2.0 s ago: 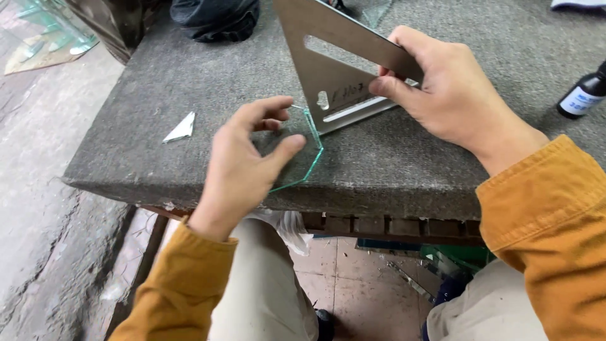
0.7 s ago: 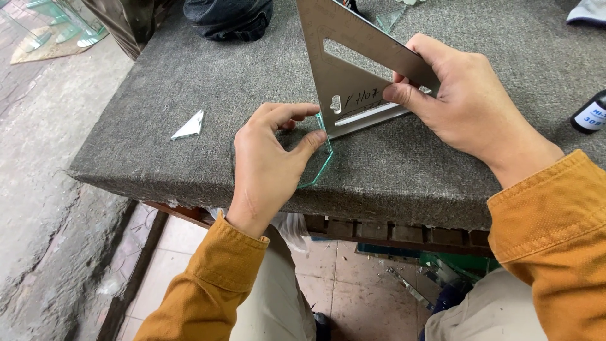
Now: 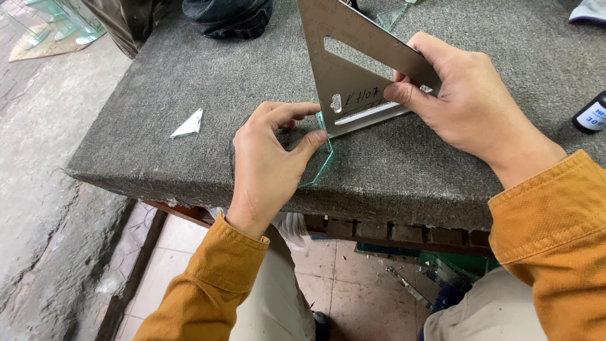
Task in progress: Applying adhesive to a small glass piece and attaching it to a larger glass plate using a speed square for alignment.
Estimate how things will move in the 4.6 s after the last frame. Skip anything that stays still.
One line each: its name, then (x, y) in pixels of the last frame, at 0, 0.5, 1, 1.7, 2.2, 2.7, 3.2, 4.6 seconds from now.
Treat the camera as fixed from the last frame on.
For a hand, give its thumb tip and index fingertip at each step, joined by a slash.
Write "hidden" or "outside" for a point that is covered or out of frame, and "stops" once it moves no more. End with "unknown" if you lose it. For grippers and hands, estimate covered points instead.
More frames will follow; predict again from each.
metal speed square: (345, 65) (345, 65) (345, 64) (346, 64) (347, 65) (348, 64) (348, 64) (356, 72)
right hand: (383, 88)/(407, 84) (384, 88)/(407, 85) (384, 89)/(408, 85) (385, 89)/(408, 85) (384, 89)/(406, 84) (385, 89)/(408, 84) (385, 90)/(408, 84) (471, 23)/outside

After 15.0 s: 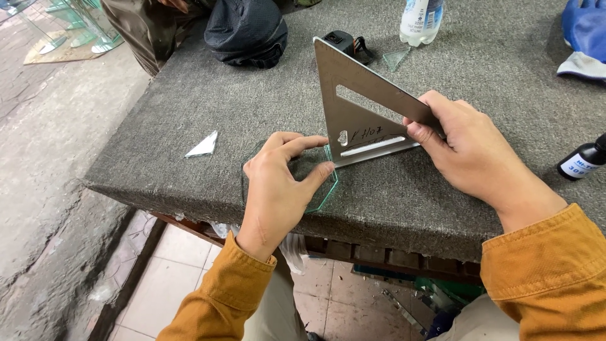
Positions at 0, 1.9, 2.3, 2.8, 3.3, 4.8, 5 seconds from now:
right hand: (411, 126)/(416, 131) (576, 295)/(543, 294) unknown

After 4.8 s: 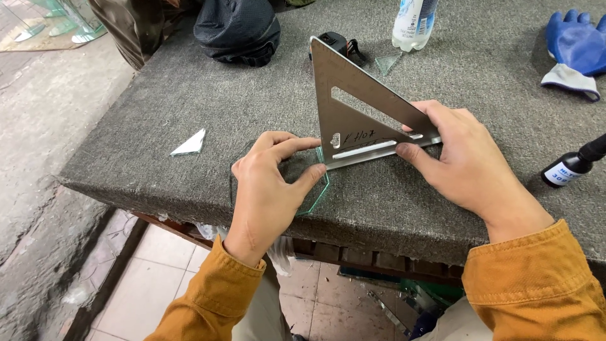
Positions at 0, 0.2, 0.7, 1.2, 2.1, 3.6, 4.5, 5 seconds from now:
left hand: (325, 168)/(322, 145) (325, 167)/(322, 145) (325, 168)/(321, 145) (326, 169)/(319, 142) (315, 161)/(311, 157) (302, 165)/(316, 162) stops

